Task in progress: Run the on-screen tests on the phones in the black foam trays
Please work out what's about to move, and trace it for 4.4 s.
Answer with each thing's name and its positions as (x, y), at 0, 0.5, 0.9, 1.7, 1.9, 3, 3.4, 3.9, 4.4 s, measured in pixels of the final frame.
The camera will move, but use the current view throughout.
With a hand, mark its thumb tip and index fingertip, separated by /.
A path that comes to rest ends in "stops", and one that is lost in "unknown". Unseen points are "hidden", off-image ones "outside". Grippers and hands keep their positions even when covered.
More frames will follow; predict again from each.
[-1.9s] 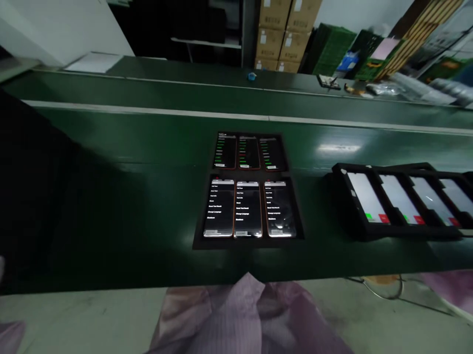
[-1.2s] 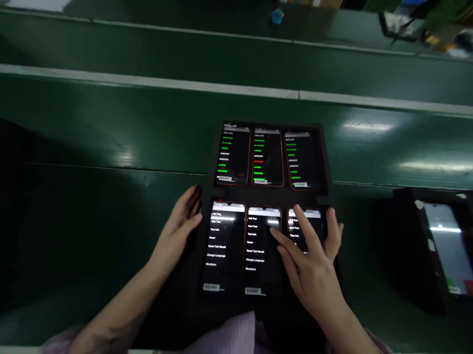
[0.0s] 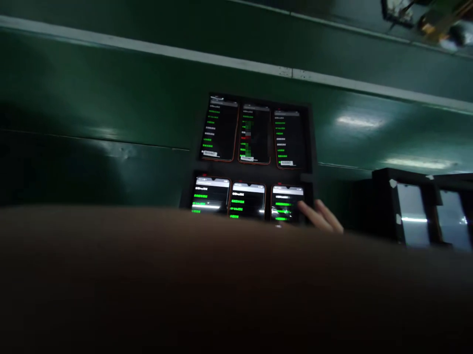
black foam tray of six phones: (251, 179) (251, 179) (251, 179) (248, 180) (250, 181) (245, 184) (247, 182) (248, 184) (246, 229)
right hand: (299, 235)/(280, 220) (259, 243)/(245, 235) (264, 238)/(249, 226) (258, 239)/(244, 231) (258, 240)/(245, 232) (299, 247)/(284, 240) (303, 248)/(287, 237) (324, 225)/(323, 201) (325, 249)/(341, 221)

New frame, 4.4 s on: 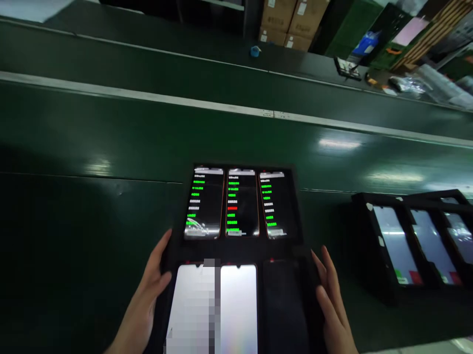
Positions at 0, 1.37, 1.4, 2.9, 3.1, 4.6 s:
black foam tray of six phones: (239, 258) (240, 238) (239, 238) (239, 243) hidden (237, 236)
right hand: (317, 274)/(327, 244) (257, 206)/(247, 202) (257, 206)/(247, 202) (292, 210)/(278, 203) (292, 210)/(277, 204) (225, 166)/(221, 165)

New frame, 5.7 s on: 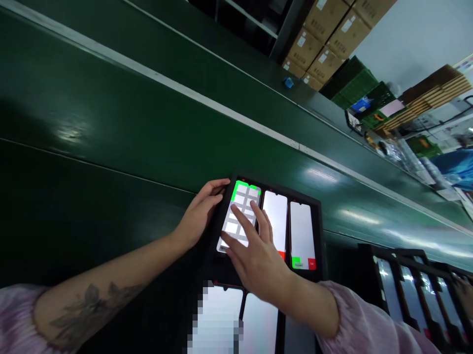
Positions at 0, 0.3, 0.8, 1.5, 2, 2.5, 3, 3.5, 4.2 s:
right hand: (231, 247)/(219, 234) (227, 263)/(216, 250) (254, 268)/(239, 254) (263, 238)/(249, 229) (266, 196)/(255, 194) (254, 199)/(244, 195) (246, 257)/(232, 247) (240, 246)/(224, 234) (264, 247)/(251, 236)

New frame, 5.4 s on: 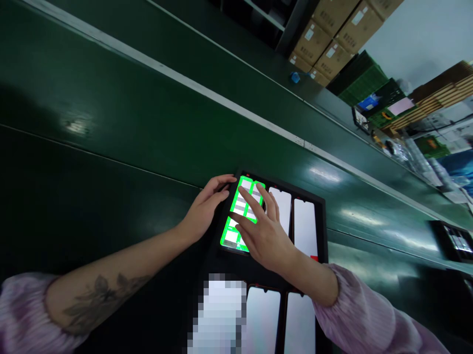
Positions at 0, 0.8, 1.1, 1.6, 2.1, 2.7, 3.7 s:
right hand: (241, 224)/(230, 216) (272, 224)/(262, 216) (249, 212)/(239, 200) (269, 216)/(258, 208) (246, 198)/(237, 189) (263, 211)/(254, 202) (262, 218)/(250, 212)

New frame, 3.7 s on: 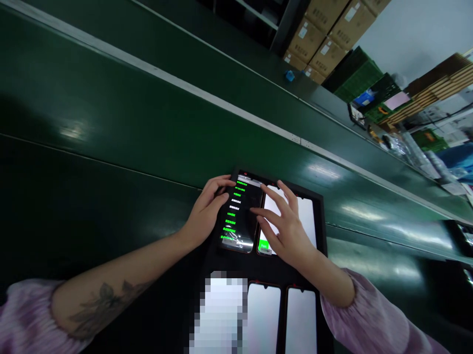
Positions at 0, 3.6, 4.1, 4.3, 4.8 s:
black foam tray of six phones: (268, 269) (383, 301) stops
right hand: (261, 216)/(249, 211) outside unknown

